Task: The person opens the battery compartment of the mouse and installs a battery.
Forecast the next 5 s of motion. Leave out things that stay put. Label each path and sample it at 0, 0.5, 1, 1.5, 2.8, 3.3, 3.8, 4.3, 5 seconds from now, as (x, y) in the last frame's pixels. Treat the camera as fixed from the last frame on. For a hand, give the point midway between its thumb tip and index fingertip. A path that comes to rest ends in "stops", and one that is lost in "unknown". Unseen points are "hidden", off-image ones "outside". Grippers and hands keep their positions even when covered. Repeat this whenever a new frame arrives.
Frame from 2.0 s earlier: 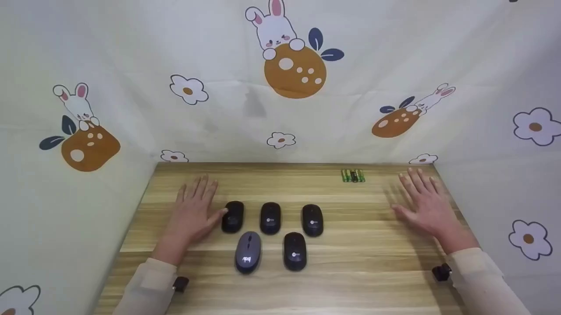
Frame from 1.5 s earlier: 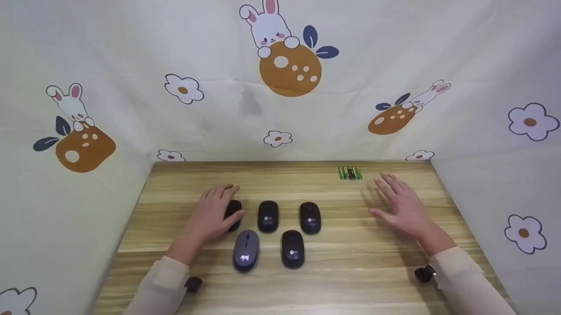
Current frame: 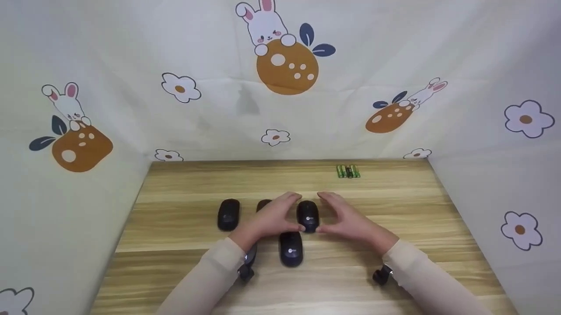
left hand: (300, 214) (305, 219) (306, 218) (308, 213) (303, 225) (303, 226) (302, 226) (306, 223) (306, 220)
right hand: (315, 213) (307, 218) (307, 217) (311, 213) (308, 224) (309, 226) (309, 228) (311, 225) (312, 221)

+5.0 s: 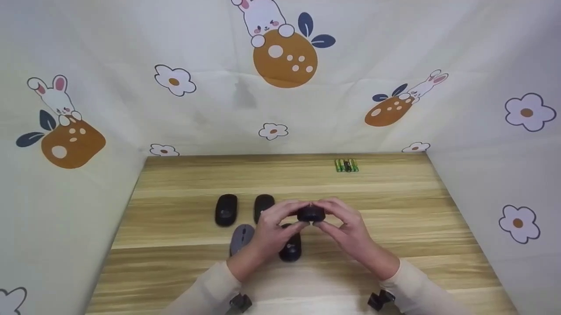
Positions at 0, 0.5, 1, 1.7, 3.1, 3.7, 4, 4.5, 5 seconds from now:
black wireless mouse: (311, 214) (309, 218) (308, 219) (309, 223) (313, 230) stops
black battery cover: hidden (309, 208) (308, 207) (310, 208) (340, 186) (354, 182) stops
right hand: (311, 216) (309, 214) (308, 213) (309, 214) (337, 189) (351, 185) stops

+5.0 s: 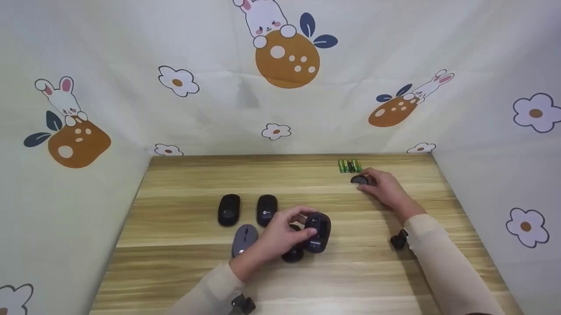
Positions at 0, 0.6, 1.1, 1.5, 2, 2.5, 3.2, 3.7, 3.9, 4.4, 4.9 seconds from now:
green and gold battery: (359, 165) (359, 165) (359, 165) (359, 165) (360, 165) (364, 165) (362, 167) (351, 176) (347, 180) (336, 193) (331, 201)
right hand: (355, 183) (355, 184) (359, 176) (359, 168) (356, 167) (359, 169) (360, 165) (350, 174) (345, 178) (336, 190) (329, 199)

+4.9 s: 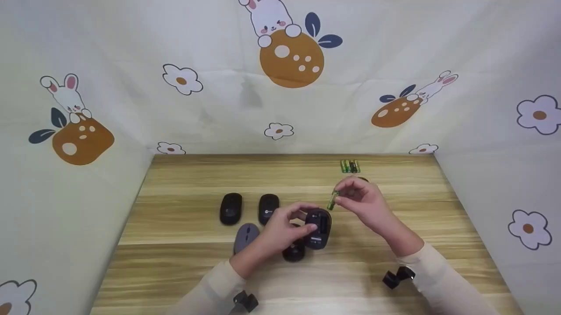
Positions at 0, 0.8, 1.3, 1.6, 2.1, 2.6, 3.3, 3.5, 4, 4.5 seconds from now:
black wireless mouse: (317, 228) (317, 227) (315, 225) (314, 224) (316, 225) (317, 225) (316, 223) (316, 222) (319, 218) (325, 214)
green and gold battery: (333, 200) (322, 215) (320, 218) (321, 219) (323, 220) (324, 220) (321, 217) (321, 215) (324, 212) (331, 207)
right hand: (332, 199) (320, 214) (317, 220) (317, 214) (318, 214) (317, 214) (314, 224) (315, 226) (318, 221) (324, 216)

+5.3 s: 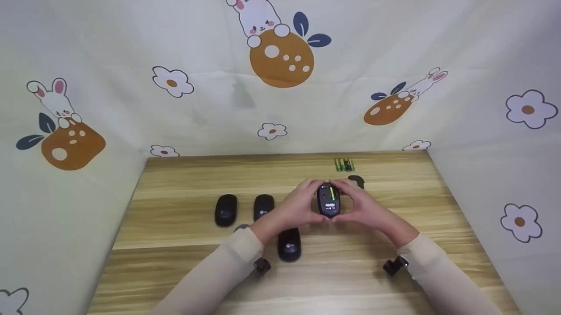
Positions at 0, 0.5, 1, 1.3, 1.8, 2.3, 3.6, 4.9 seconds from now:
black wireless mouse: (329, 199) (336, 193) (341, 188) stops
green and gold battery: (332, 193) (339, 187) (344, 182) stops
left hand: (322, 202) (332, 196) (337, 193) (337, 192) (336, 191) (337, 190) (295, 220) (284, 245)
right hand: (327, 202) (333, 196) (337, 192) (337, 191) (336, 190) (338, 190) (315, 225) (287, 245)

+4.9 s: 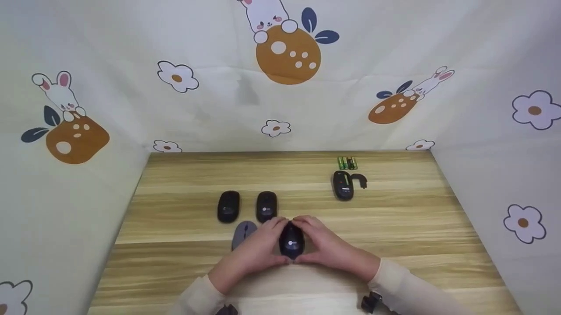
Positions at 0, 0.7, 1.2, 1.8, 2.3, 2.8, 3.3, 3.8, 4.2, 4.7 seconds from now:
black wireless mouse: (292, 241) (294, 236) (298, 229) (301, 223) (303, 223) (304, 221) (304, 220) (303, 220) (303, 222) (303, 225)
left hand: (287, 242) (289, 238) (294, 231) (297, 227) (298, 226) (297, 222) stops
right hand: (289, 243) (291, 239) (296, 232) (301, 227) (303, 223) stops

